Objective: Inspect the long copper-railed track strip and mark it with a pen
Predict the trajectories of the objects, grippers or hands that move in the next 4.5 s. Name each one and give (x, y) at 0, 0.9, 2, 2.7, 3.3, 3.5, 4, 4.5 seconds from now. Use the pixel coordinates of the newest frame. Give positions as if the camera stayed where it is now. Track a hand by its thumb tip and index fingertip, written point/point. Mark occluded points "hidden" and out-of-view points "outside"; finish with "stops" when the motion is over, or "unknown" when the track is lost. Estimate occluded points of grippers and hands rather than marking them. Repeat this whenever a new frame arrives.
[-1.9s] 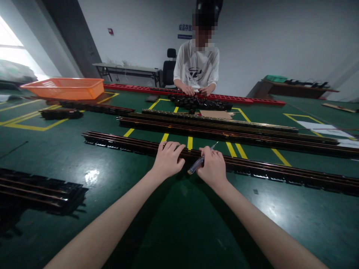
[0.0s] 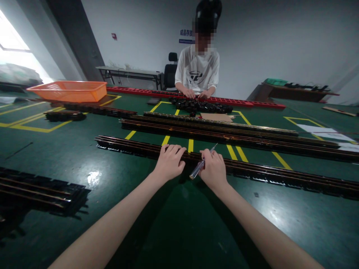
long black copper-railed track strip: (234, 168) (235, 168) (236, 170) (240, 170) stops
right hand: (202, 162)/(200, 161) (192, 159)/(201, 157) (193, 159)/(197, 155) (205, 161)/(200, 160) (193, 160)/(201, 158) (193, 160)/(202, 158) (195, 161)/(198, 157) (199, 163)/(197, 160)

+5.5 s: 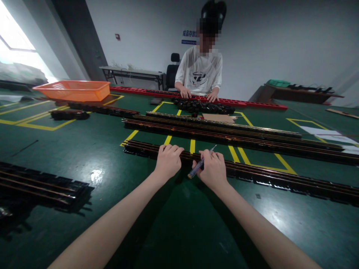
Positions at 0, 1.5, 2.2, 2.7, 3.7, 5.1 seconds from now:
long black copper-railed track strip: (247, 173) (248, 173) (245, 172) (235, 170) (214, 165) (211, 163)
slim gray pen: (200, 164) (198, 164) (200, 166) (201, 168) (207, 171) (159, 132)
left hand: (178, 154)/(184, 151) (177, 154)/(185, 151) (176, 154)/(183, 152) (165, 146)/(170, 149) (134, 138)/(140, 139) (135, 140)/(141, 140)
right hand: (196, 160)/(200, 159) (201, 165)/(197, 161) (203, 164)/(199, 163) (204, 165)/(200, 163) (198, 163)/(200, 160) (150, 131)/(150, 136)

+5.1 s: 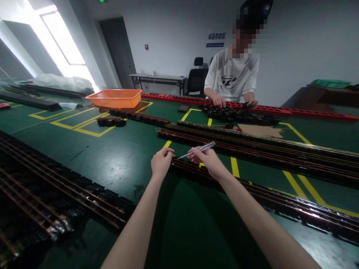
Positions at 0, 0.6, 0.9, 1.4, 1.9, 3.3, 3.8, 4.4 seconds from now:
long black copper-railed track strip: (265, 196) (266, 198) (267, 199) (268, 198) (275, 201) (282, 204) (293, 207) (294, 206)
slim gray pen: (199, 149) (200, 150) (201, 150) (201, 151) (207, 152) (216, 153) stops
left hand: (169, 153)/(174, 153) (169, 153)/(174, 152) (169, 153)/(174, 153) (170, 152)/(174, 152) (173, 154)/(176, 152) (174, 152)/(177, 153) (187, 158)/(186, 163) (187, 158)/(186, 165)
right hand: (190, 148)/(188, 153) (192, 148)/(191, 153) (192, 147)/(193, 154) (192, 147)/(192, 154) (199, 150)/(197, 155) (208, 152)/(208, 157) stops

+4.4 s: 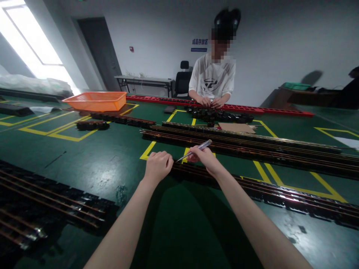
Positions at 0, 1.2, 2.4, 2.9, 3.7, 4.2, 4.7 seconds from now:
long black copper-railed track strip: (258, 188) (262, 191) (265, 192) (260, 190) (257, 190) stops
slim gray pen: (196, 150) (211, 154) (210, 153) (208, 153) (209, 154) (213, 153) (212, 153)
left hand: (170, 156)/(170, 163) (177, 157)/(176, 164) (178, 168)/(182, 165) (173, 166)/(181, 162) (172, 165)/(181, 162) (180, 169)/(184, 163) (180, 167)/(183, 162)
right hand: (188, 149)/(188, 154) (202, 152)/(203, 157) (201, 150)/(202, 157) (197, 151)/(197, 157) (200, 151)/(201, 158) (205, 152)/(205, 157) (205, 152)/(205, 157)

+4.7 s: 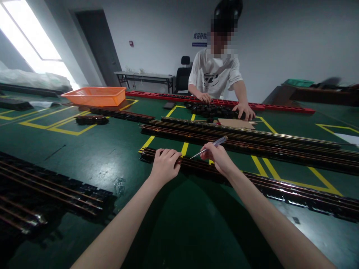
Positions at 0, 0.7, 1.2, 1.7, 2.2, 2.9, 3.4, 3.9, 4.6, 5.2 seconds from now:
long black copper-railed track strip: (251, 182) (250, 182) (247, 181) (247, 181) (247, 181) (246, 182) (244, 181) stops
left hand: (178, 160)/(182, 156) (173, 158)/(178, 155) (167, 159)/(174, 153) (169, 158)/(179, 156) (177, 163)/(183, 156) (180, 160)/(183, 158) (176, 159)/(183, 156) (173, 159)/(181, 155) (169, 158)/(176, 154) (169, 158)/(178, 155)

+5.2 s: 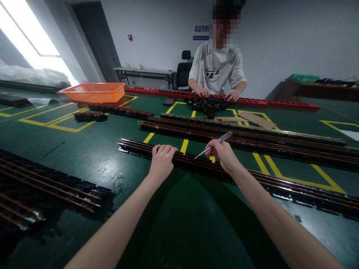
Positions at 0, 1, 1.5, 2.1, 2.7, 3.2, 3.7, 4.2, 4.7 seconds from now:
left hand: (169, 155)/(178, 152) (169, 155)/(178, 152) (174, 160)/(182, 153) (181, 158)/(182, 154) (176, 157)/(181, 153) (173, 155)/(180, 153) (171, 155)/(178, 152) stops

